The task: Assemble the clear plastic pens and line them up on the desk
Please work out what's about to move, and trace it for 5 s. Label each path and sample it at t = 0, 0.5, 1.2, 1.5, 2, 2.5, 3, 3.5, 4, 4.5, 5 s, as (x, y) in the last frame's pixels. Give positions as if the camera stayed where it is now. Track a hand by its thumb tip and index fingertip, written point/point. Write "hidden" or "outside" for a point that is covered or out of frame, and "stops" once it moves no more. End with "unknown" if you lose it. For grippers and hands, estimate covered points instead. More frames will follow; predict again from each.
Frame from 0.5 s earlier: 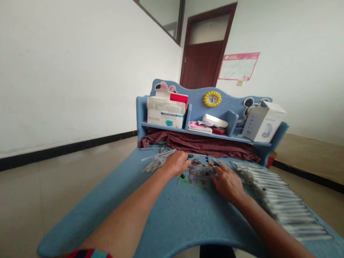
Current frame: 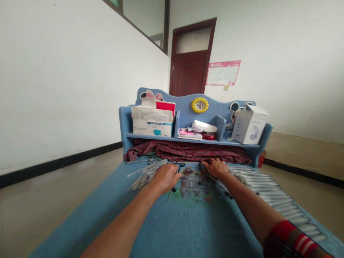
pile of white pen refills: (146, 175) (146, 175) (146, 175) (146, 175) (146, 175) (145, 174) (153, 175) (157, 171) (161, 174) (166, 179) (170, 181)
pile of clear pen barrels: (219, 183) (219, 183) (220, 181) (212, 183) (210, 181) (203, 185) (204, 189) (203, 188) stops
left hand: (180, 175)/(176, 179) (179, 175)/(174, 180) (180, 176)/(175, 180) (181, 178)/(176, 182) (186, 182)/(181, 186) (174, 169)/(170, 174) (153, 159)/(149, 158) (164, 175)/(153, 170) (172, 181)/(161, 172) (175, 186)/(167, 180) (172, 182)/(163, 181)
right hand: (204, 162)/(211, 162) (203, 163)/(210, 168) (198, 175)/(204, 174) (205, 171)/(211, 174) (200, 176)/(204, 174) (200, 175)/(202, 176) (205, 174)/(206, 178) (204, 180)/(205, 180) stops

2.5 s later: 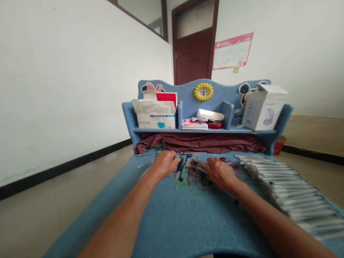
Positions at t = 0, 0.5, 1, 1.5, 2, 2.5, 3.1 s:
pile of white pen refills: (150, 165) (160, 165) (164, 161) (168, 164) (172, 169) (176, 170) (174, 172)
left hand: (179, 160)/(175, 164) (157, 150)/(154, 150) (170, 165)/(160, 160) (178, 170)/(167, 163) (180, 175)/(173, 169) (176, 172)/(169, 171) (188, 202)/(179, 177)

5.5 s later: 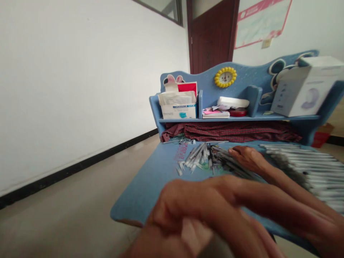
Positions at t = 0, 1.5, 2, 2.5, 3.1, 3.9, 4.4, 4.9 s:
pile of clear pen barrels: (231, 163) (234, 153) stops
clear pen barrel: hidden (237, 147) (239, 141) (239, 139) stops
right hand: (231, 151)/(233, 156) (241, 149)/(240, 153) (239, 141)/(240, 146) (238, 139)/(240, 144) stops

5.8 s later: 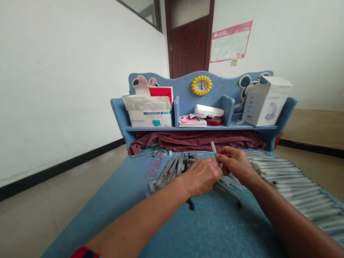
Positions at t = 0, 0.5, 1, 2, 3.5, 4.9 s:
clear pen barrel: (216, 153) (209, 158) (206, 162) (209, 160) (210, 158) (207, 162)
thin pen refill: hidden (183, 136) (182, 136) (204, 152) (197, 150) (202, 154)
left hand: (212, 175)/(216, 176) (184, 133)/(182, 134) (182, 132)/(180, 133) (204, 147)/(202, 150) (195, 147)/(196, 146) (200, 150)/(201, 150)
right hand: (215, 154)/(218, 158) (212, 162)/(210, 164) (210, 167)/(207, 167) (210, 162)/(206, 164) (212, 163)/(209, 165) (211, 166)/(206, 167)

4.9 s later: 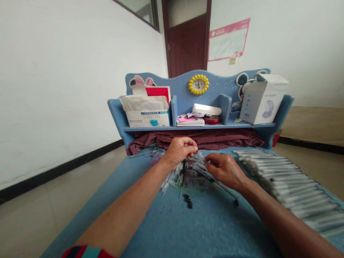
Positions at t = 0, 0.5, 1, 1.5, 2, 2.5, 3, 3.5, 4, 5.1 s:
left hand: (197, 149)/(198, 149) (199, 151)/(199, 151) (199, 151)/(198, 152) (199, 152)/(198, 152) (198, 151)/(197, 152) (198, 155)/(197, 153) (199, 152)/(198, 152) (199, 154)/(198, 154) (201, 153)/(198, 156) (200, 150)/(196, 156)
right hand: (208, 164)/(204, 166) (208, 165)/(203, 166) (207, 166)/(203, 167) (208, 166)/(204, 168) (202, 166)/(202, 168) (204, 165)/(206, 174) stops

